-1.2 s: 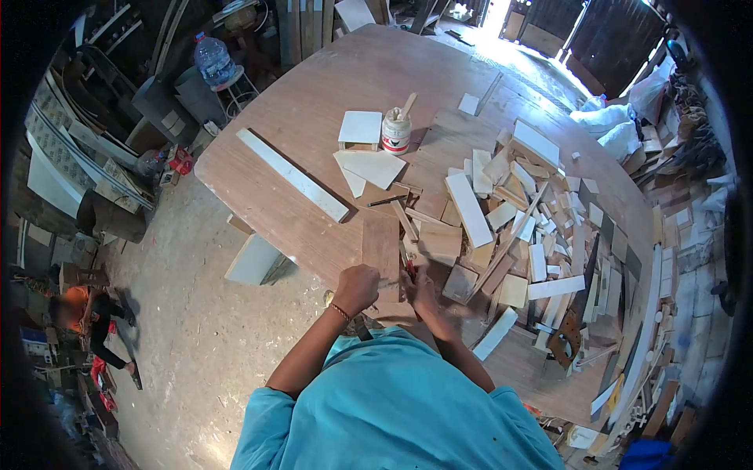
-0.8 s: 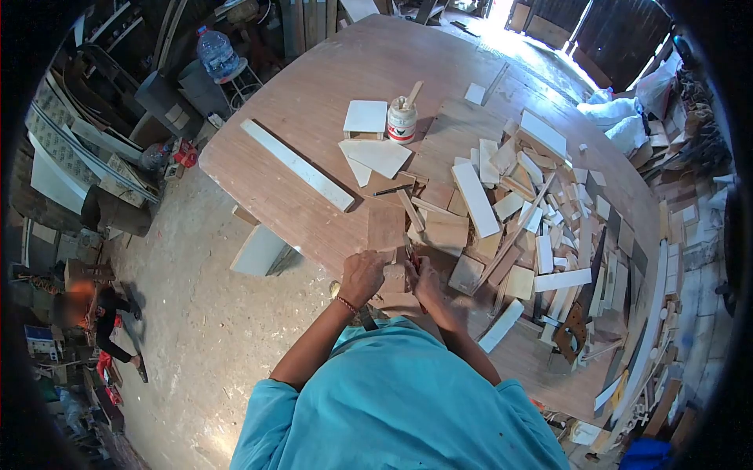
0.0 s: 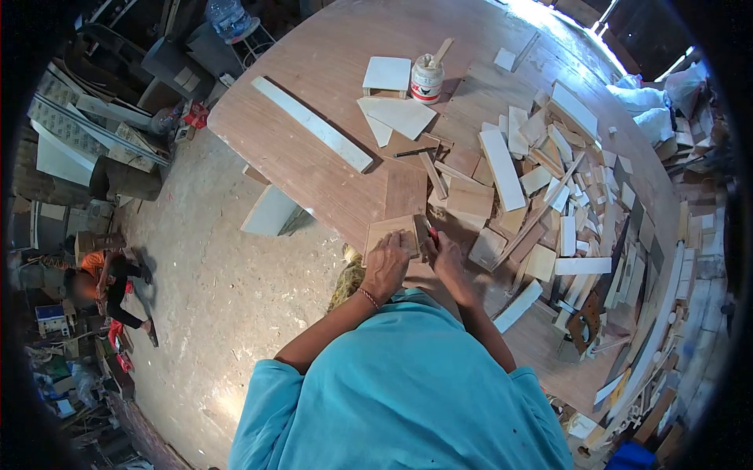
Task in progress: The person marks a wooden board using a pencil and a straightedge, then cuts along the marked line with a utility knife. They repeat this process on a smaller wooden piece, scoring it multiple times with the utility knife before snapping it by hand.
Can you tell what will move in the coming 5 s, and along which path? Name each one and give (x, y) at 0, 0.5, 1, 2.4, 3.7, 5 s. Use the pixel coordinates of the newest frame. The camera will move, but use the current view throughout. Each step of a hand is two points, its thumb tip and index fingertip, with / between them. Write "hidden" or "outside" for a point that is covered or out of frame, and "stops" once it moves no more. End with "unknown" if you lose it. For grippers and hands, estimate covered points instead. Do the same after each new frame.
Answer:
left hand: (398, 261)/(403, 236) (402, 252)/(405, 240) (401, 245)/(403, 237) (401, 237)/(401, 233) (406, 242)/(403, 236) (402, 244)/(405, 234)
right hand: (427, 238)/(435, 239) (427, 250)/(433, 250) (435, 255)/(440, 253) (431, 246)/(438, 247) (427, 240)/(432, 246) (425, 243)/(430, 248)

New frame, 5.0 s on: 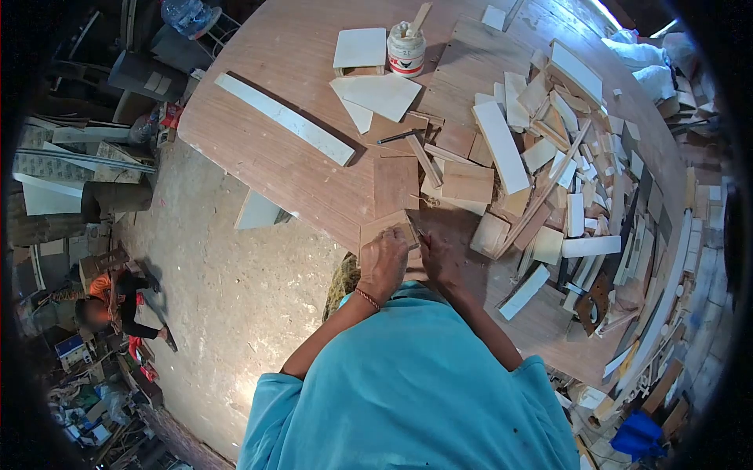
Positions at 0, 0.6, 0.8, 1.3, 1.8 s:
small thin wooden piece: (388, 230) (390, 227) (388, 227) (386, 228) (374, 245)
left hand: (395, 249)/(397, 238) (397, 241)/(396, 235) (396, 241)/(393, 234) (396, 243)/(394, 237) (378, 253)/(390, 238)
right hand: (421, 240)/(428, 243) (423, 240)/(430, 243) (423, 241)/(430, 244) (418, 236)/(427, 237) (404, 238)/(407, 234)

